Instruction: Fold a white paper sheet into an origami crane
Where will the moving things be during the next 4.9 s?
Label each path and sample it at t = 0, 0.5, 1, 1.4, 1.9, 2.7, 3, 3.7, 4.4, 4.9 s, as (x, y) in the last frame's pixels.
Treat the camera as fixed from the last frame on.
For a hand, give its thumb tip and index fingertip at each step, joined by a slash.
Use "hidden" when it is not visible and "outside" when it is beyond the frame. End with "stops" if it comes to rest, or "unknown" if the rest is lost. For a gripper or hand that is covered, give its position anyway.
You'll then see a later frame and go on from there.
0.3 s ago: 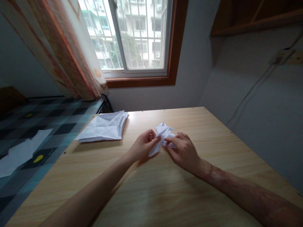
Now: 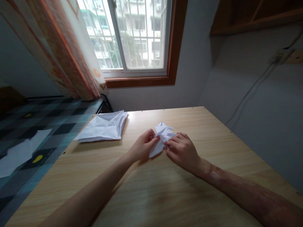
creased white square paper sheet: (162, 137) (162, 136) (163, 138) (162, 147) (161, 147) (165, 146) (153, 141) (127, 131) (110, 124) (105, 125)
left hand: (161, 137)/(154, 141) (157, 134)/(150, 138) (152, 135)/(151, 135) (156, 139)/(152, 135) (145, 135)/(145, 130) (156, 143)/(147, 129) (139, 130)/(135, 124) unknown
right hand: (168, 147)/(165, 147) (170, 146)/(169, 148) (167, 155)/(163, 151) (167, 156)/(157, 137) (165, 155)/(160, 146) (174, 137)/(176, 128) (175, 132)/(177, 128) (173, 135)/(173, 132) (171, 137)/(169, 134) (173, 147)/(173, 131)

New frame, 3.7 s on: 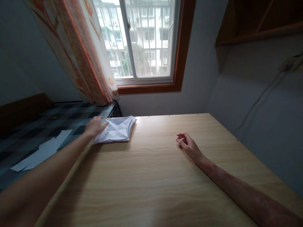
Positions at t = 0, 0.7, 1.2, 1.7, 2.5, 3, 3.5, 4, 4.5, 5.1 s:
creased white square paper sheet: (136, 134) (121, 127) (119, 128) (119, 128) (119, 128) (119, 128) (139, 132) (161, 137) (169, 146) (168, 155)
right hand: (177, 140)/(178, 137) (176, 142)/(174, 138) (177, 152)/(178, 136) (178, 154)/(177, 138) (178, 153)/(178, 137) (179, 152)/(178, 138) (179, 152)/(178, 140) (185, 142)/(183, 135) (181, 148)/(183, 134) (177, 144)/(173, 137)

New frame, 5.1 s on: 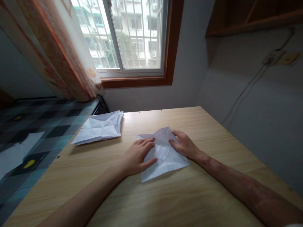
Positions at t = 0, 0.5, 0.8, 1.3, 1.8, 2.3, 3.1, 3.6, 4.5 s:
creased white square paper sheet: (162, 154) (162, 155) (161, 153) (163, 148) (163, 142) (163, 149) (160, 149) (161, 143) (163, 143)
left hand: (156, 160)/(157, 148) (154, 158)/(156, 146) (156, 152)/(159, 138) (153, 145)/(144, 123) (147, 138)/(144, 125) (149, 146)/(154, 141) (147, 140)/(151, 139) (156, 155)/(162, 143) (159, 160)/(166, 149)
right hand: (170, 141)/(166, 133) (169, 141)/(165, 135) (170, 142)/(164, 136) (173, 133)/(168, 135) (175, 132)/(170, 132) (175, 146)/(163, 138) (172, 159)/(159, 149) (171, 147)/(161, 140) (169, 143)/(169, 132)

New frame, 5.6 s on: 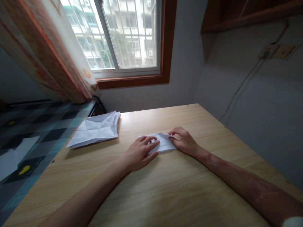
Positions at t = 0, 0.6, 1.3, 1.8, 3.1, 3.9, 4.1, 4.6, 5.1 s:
creased white square paper sheet: (160, 143) (157, 141) (155, 141) (155, 141) (153, 137) (158, 139) (160, 140) (153, 139) (152, 140)
left hand: (157, 153)/(162, 143) (153, 147)/(156, 137) (153, 148)/(155, 134) (159, 155)/(159, 139) (135, 130)/(143, 132) (148, 143)/(153, 138) (153, 149)/(160, 145) (149, 146)/(154, 134) (151, 147)/(153, 133)
right hand: (170, 137)/(167, 135) (165, 155)/(157, 138) (160, 163)/(156, 138) (171, 153)/(165, 145) (160, 139)/(159, 136) (166, 133)/(165, 132) (166, 133)/(162, 133) (160, 150)/(153, 138) (150, 151)/(150, 132)

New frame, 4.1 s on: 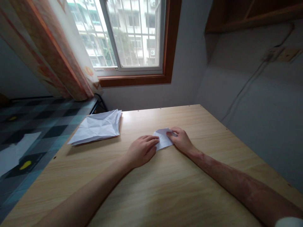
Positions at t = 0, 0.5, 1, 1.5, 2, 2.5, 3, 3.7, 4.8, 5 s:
creased white square paper sheet: (161, 139) (154, 139) (153, 139) (154, 138) (156, 138) (152, 138) (154, 141) (155, 142) (151, 145) (150, 145)
left hand: (154, 148)/(161, 144) (150, 145)/(155, 133) (152, 146)/(154, 132) (154, 147)/(154, 133) (150, 146)/(155, 138) (145, 136)/(149, 132) (145, 141)/(150, 139) (149, 140)/(150, 141) (148, 139)/(146, 137) (148, 139)/(146, 136)
right hand: (167, 133)/(164, 133) (161, 149)/(154, 137) (151, 150)/(151, 131) (163, 155)/(159, 136) (166, 145)/(161, 139) (157, 138)/(156, 135) (163, 140)/(152, 137) (160, 142)/(155, 137) (159, 144)/(157, 140) (160, 146)/(156, 141)

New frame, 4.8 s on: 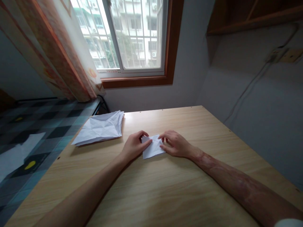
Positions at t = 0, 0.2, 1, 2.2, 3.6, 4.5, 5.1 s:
creased white square paper sheet: (153, 146) (153, 146) (156, 149) (157, 149) (160, 145) (158, 141) (157, 135)
left hand: (151, 140)/(149, 138) (150, 140)/(148, 137) (153, 146)/(156, 147) (152, 153)/(155, 149) (156, 150)/(158, 144) (158, 151)/(158, 145) (155, 138)/(153, 134)
right hand: (162, 146)/(160, 141) (162, 148)/(159, 143) (161, 153)/(161, 152) (164, 147)/(162, 146) (163, 142)/(163, 137) (162, 137)/(166, 142) (161, 140)/(160, 139)

